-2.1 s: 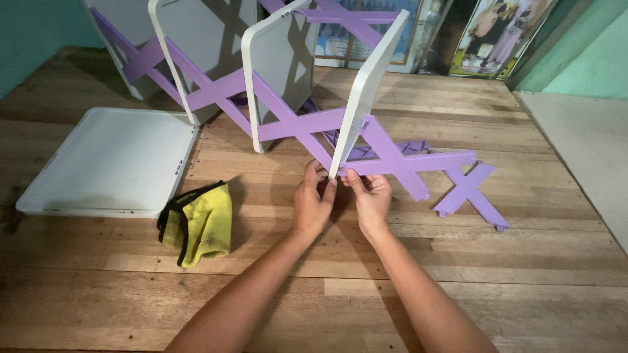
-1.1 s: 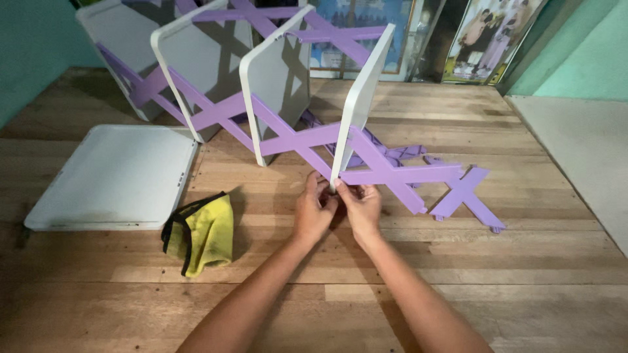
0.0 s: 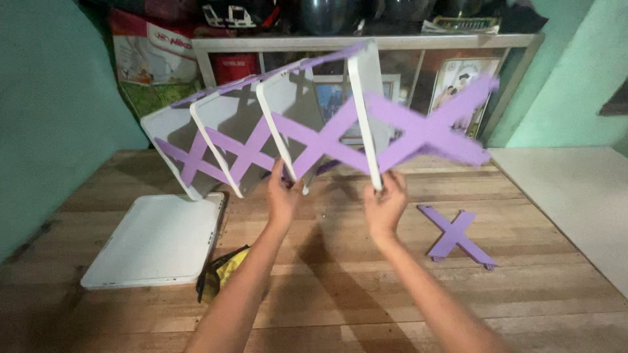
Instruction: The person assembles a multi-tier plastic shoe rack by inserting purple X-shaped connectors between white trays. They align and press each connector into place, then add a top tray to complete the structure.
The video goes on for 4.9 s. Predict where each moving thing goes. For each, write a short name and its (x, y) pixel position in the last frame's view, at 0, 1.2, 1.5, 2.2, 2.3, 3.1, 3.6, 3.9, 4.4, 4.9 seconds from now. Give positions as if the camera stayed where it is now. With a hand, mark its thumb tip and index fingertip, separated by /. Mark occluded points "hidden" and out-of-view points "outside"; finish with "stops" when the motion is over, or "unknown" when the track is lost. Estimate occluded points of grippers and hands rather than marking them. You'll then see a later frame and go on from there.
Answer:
white and purple tiered shoe rack: (270, 132) (305, 120) (301, 116) (301, 101) (303, 95) (302, 93) (295, 89) (290, 86) stops
purple X-shaped connector: (428, 129) outside outside outside outside outside outside outside outside outside
left hand: (301, 182)/(284, 156) (371, 121)/(341, 116) (352, 133)/(347, 132) outside outside outside outside outside outside outside
right hand: (372, 184)/(375, 167) outside outside outside outside outside outside outside outside outside

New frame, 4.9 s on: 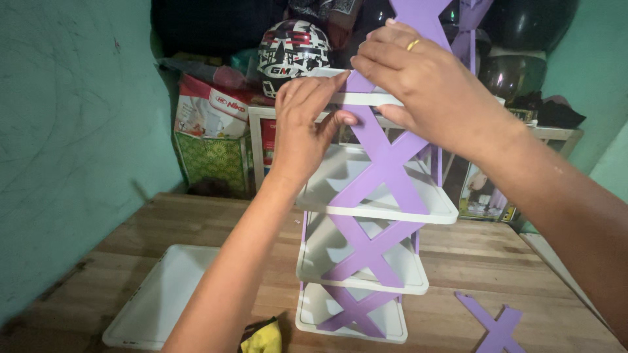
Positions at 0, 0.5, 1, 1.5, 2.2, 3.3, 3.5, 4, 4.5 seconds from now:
white and purple tiered shoe rack: (371, 206) (372, 207) (381, 214) stops
purple X-shaped connector: (420, 18) (419, 18) (419, 23) (416, 21) (407, 25) (410, 34) (409, 35) (405, 44) (414, 34)
left hand: (360, 120)/(346, 73) (360, 117)/(344, 74) (432, 133)/(412, 66) (449, 131)/(455, 38) (449, 124)/(453, 58) (388, 111)/(358, 42) (388, 114)/(356, 48) (389, 107)/(352, 52) (396, 137)/(357, 55)
right hand: (384, 119)/(356, 62) (382, 118)/(358, 55) (445, 116)/(460, 65) (442, 128)/(457, 61) (451, 118)/(449, 82) (400, 113)/(451, 49) (399, 113)/(448, 57) (400, 108)/(451, 57) (456, 124)/(472, 81)

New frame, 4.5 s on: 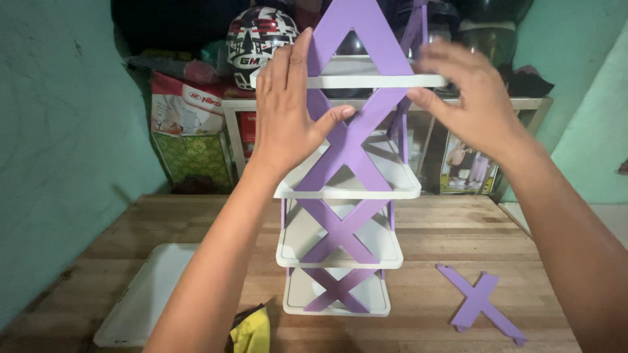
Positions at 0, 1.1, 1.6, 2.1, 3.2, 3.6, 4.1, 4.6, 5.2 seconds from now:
white and purple tiered shoe rack: (343, 191) (363, 198) (361, 191) (346, 196) (335, 189) (337, 192) (337, 192) (338, 189) (350, 188)
purple X-shaped connector: (353, 10) (269, 13) (270, 13) (267, 5) (267, 20) stops
left hand: (353, 116)/(303, 35) (262, 44)/(266, 35) (396, 84)/(355, 30) (343, 107)/(317, 61) (346, 125)/(311, 55) (343, 114)/(314, 63) (338, 108)/(312, 66) (340, 109)/(311, 63) (427, 125)/(405, 35)
right hand: (408, 98)/(420, 54) (289, 103)/(303, 76) (432, 16)/outside (406, 31)/(402, 39) (339, 138)/(330, 45) (331, 120)/(325, 55) (326, 113)/(321, 61) (379, 93)/(408, 22) (421, 125)/(432, 45)

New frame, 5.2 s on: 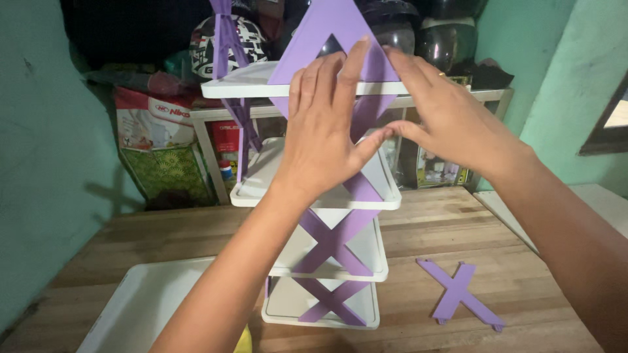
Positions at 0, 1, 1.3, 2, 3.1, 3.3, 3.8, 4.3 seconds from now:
white and purple tiered shoe rack: (319, 201) (320, 203) (314, 203) (312, 215) (322, 200) (315, 202) (299, 211) (297, 207)
purple X-shaped connector: (223, 12) (223, 12) (223, 12) (223, 12) (234, 37) (241, 33) (245, 26) (250, 32)
left hand: (392, 132)/(358, 43) (387, 110)/(378, 45) (387, 108)/(378, 45) (296, 118)/(265, 73) (308, 141)/(280, 88) (343, 149)/(314, 88) (339, 144)/(323, 89) (242, 89)/(211, 58)
right hand: (387, 132)/(391, 50) (381, 110)/(388, 74) (378, 110)/(385, 74) (349, 141)/(378, 75) (393, 112)/(424, 72) (400, 107)/(436, 66) (374, 88)/(395, 60) (290, 99)/(301, 78)

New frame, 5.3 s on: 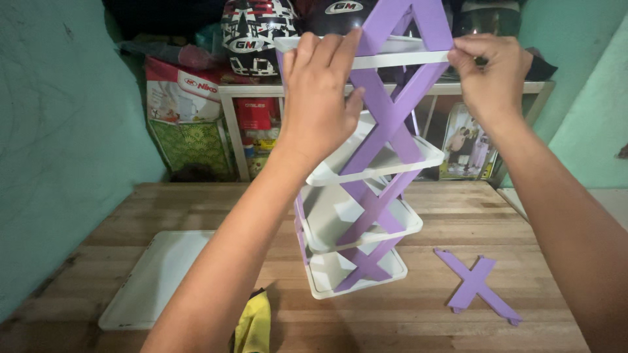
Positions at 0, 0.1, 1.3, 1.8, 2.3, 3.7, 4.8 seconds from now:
white and purple tiered shoe rack: (361, 172) (360, 171) (343, 170) (341, 169) (343, 176) stops
purple X-shaped connector: (408, 6) (409, 5) (425, 14) (438, 20) (452, 33) hidden hidden
purple X-shaped connector: (473, 280) (473, 280) (473, 280) (473, 280) (473, 280) (495, 270) (503, 266)
left hand: (358, 95)/(357, 30) (359, 99)/(354, 35) (350, 110)/(343, 51) (412, 120)/(422, 50) (439, 170)/(462, 118) (477, 292)/(463, 263) (458, 279)/(460, 274)
right hand: (453, 57)/(455, 42) (452, 57)/(453, 46) (398, 97)/(419, 43) (434, 86)/(431, 72) (449, 141)/(464, 106) (515, 293)/(520, 276) (475, 295)/(484, 285)

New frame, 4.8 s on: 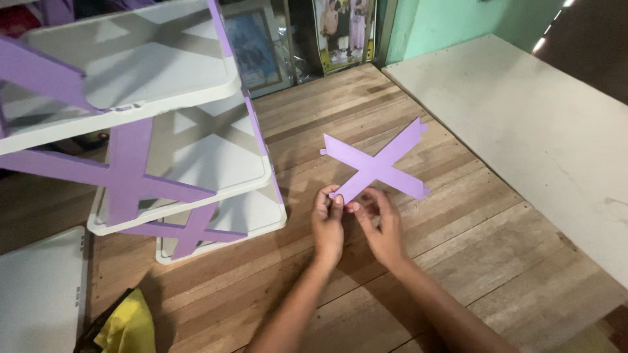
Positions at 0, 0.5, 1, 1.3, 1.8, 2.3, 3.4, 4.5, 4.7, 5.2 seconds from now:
purple X-shaped connector: (374, 169) (379, 167) (253, 143) hidden hidden hidden hidden hidden hidden hidden
left hand: (340, 195)/(341, 188) (311, 199)/(318, 188) (202, 198)/(200, 171) outside unknown
right hand: (356, 207)/(363, 193) (360, 197)/(357, 189) (309, 184)/(295, 165) (182, 112)/(162, 81) outside outside outside outside outside outside

